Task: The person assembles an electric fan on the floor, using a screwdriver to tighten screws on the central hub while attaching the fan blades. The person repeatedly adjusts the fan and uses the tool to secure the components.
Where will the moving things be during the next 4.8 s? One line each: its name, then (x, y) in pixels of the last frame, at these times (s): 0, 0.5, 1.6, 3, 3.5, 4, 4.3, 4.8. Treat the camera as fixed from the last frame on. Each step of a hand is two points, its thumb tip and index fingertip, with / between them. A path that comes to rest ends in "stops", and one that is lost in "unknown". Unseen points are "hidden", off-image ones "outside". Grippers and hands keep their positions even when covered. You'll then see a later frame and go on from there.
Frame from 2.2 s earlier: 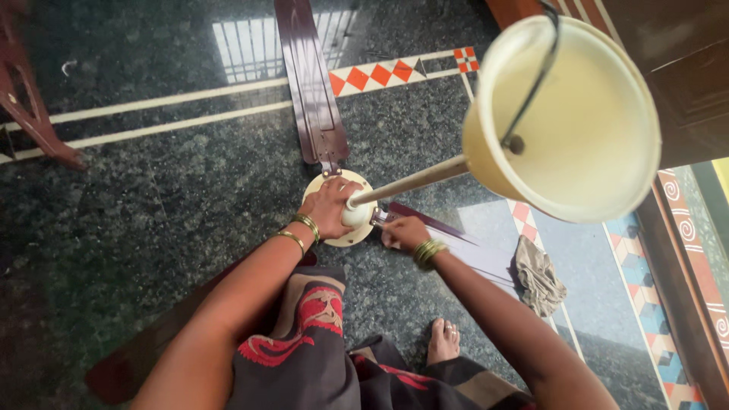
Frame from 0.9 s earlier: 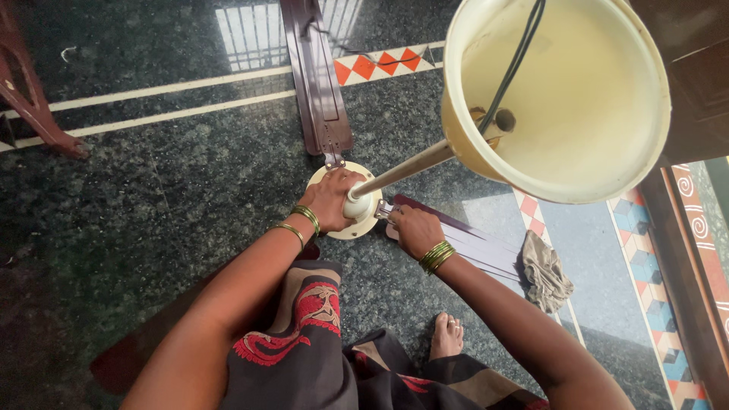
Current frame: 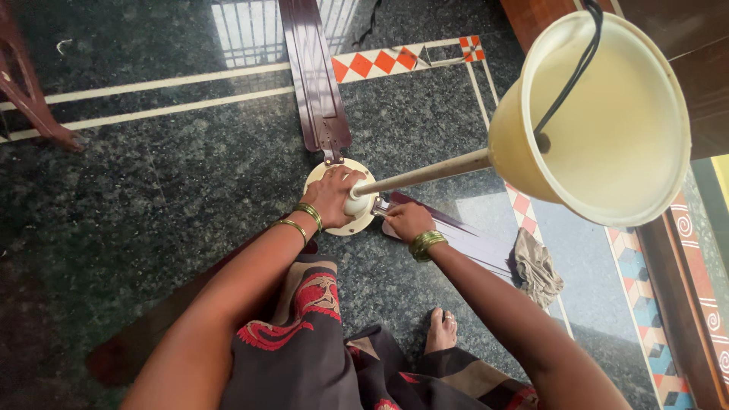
red-handled screwdriver: (386, 215) (387, 222) (391, 215) (387, 214) (383, 216) (402, 225) (398, 229) (392, 222)

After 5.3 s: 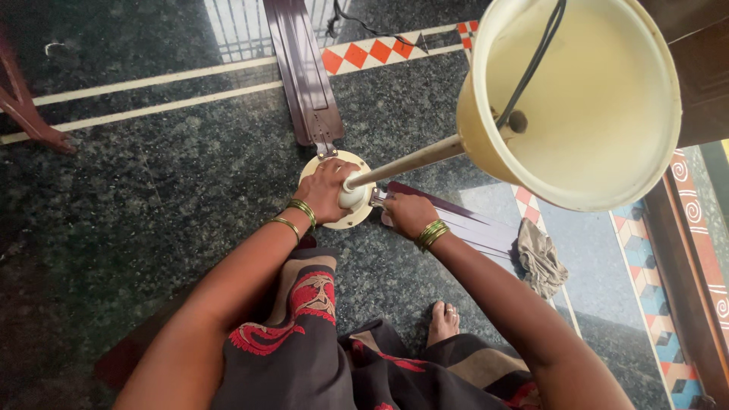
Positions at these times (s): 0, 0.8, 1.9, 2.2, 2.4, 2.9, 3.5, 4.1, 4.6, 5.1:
right hand: (387, 214)/(391, 210) (394, 208)/(395, 207) (395, 199)/(395, 199) (390, 192)/(394, 197) (390, 190)/(396, 188) (389, 195)/(390, 201) (389, 214)/(387, 206) (392, 215)/(389, 210) (393, 214)/(392, 210) (383, 211)/(390, 215)

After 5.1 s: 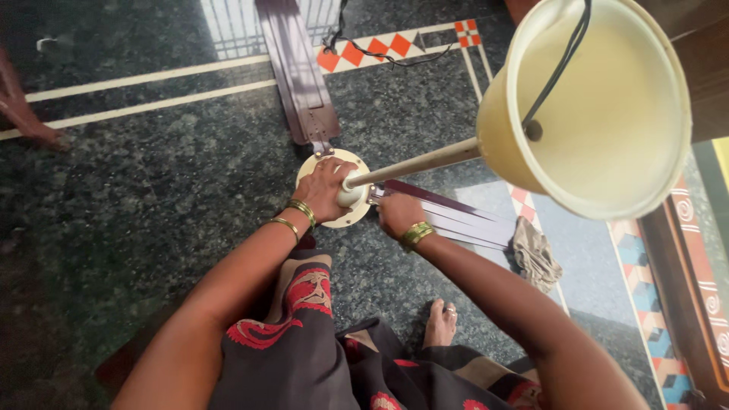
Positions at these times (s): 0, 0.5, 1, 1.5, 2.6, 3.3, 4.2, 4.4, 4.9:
red-handled screwdriver: (380, 203) (383, 203) (391, 214) (368, 231) (339, 221) (338, 221) (341, 221) (341, 225) (330, 220)
left hand: (351, 207)/(356, 167) (350, 209)/(354, 170) (351, 208)/(357, 165) (289, 237)/(269, 194) (306, 236)/(284, 219) (308, 238)/(286, 221) (307, 238)/(284, 225) stops
right hand: (380, 209)/(387, 213) (381, 198)/(386, 207) (381, 221)/(389, 214) (360, 232)/(368, 226) (350, 226)/(338, 221) (341, 230)/(341, 226) (339, 223)/(351, 221) (341, 227)/(356, 225) (345, 226)/(333, 219)

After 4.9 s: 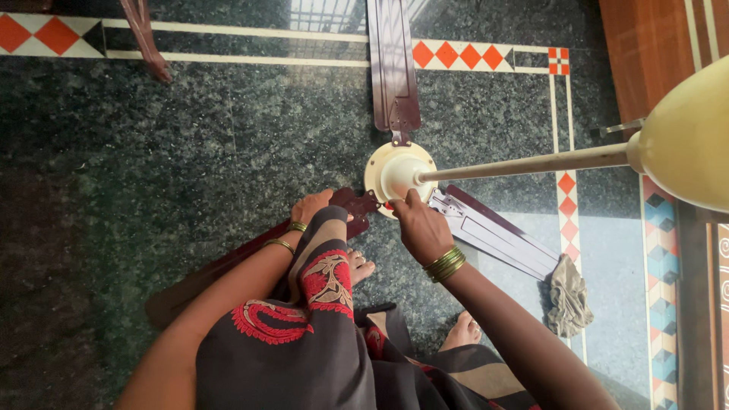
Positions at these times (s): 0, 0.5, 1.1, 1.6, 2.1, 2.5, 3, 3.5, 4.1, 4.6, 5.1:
cream ceiling fan with maroon blades: (412, 179) (412, 179) (411, 181) (413, 179) (413, 178) (412, 178) (412, 178) (411, 179) (423, 179) (615, 406) (615, 406)
red-handled screwdriver: (390, 206) (392, 210) (389, 210) (394, 209) (390, 207) (390, 208) (391, 208) (389, 209) (480, 266) (651, 356) (642, 307)
left hand: (349, 219)/(327, 204) (350, 219)/(327, 205) (349, 218)/(328, 204) (350, 219)/(327, 206) (350, 220)/(327, 204) (349, 219)/(326, 203) (350, 219)/(326, 201) (348, 219)/(326, 201) (342, 206)/(319, 181) (426, 178)/(400, 119) (591, 166)/(555, 119)
right hand: (404, 216)/(393, 206) (400, 218)/(398, 210) (386, 204)/(404, 212) (401, 213)/(408, 212) (385, 207)/(398, 205) (401, 217)/(400, 208) (392, 212)/(406, 214) (388, 206)/(406, 221) (477, 272)/(496, 285) (675, 378)/(642, 359) (656, 323)/(631, 304)

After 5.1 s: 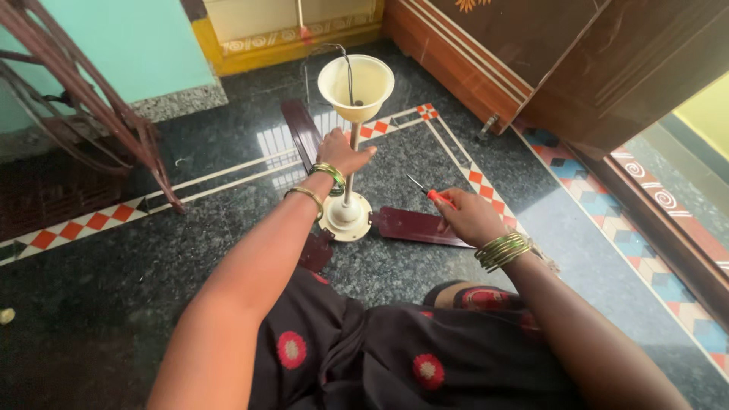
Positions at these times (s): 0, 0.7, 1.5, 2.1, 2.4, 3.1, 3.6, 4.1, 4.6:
cream ceiling fan with maroon blades: (346, 210) (339, 193) (338, 196) (344, 199) stops
red-handled screwdriver: (434, 196) (438, 189) (443, 189) (437, 185) (433, 184) (427, 191) (450, 228) (380, 234) (372, 260)
left hand: (377, 143)/(353, 132) (363, 88)/(363, 112) (359, 100)/(361, 104) (373, 126)/(366, 130) (361, 141)/(355, 136) (329, 169)/(324, 166) (312, 140)/(306, 138) (355, 119)/(332, 104) (358, 124)/(329, 101)
right hand: (437, 197)/(438, 200) (443, 195)/(441, 193) (445, 194)/(447, 193) (439, 189)/(440, 191) (433, 185)/(437, 188) (423, 190)/(434, 203) (434, 224)/(459, 239) (377, 233)/(390, 245) (374, 266)/(380, 263)

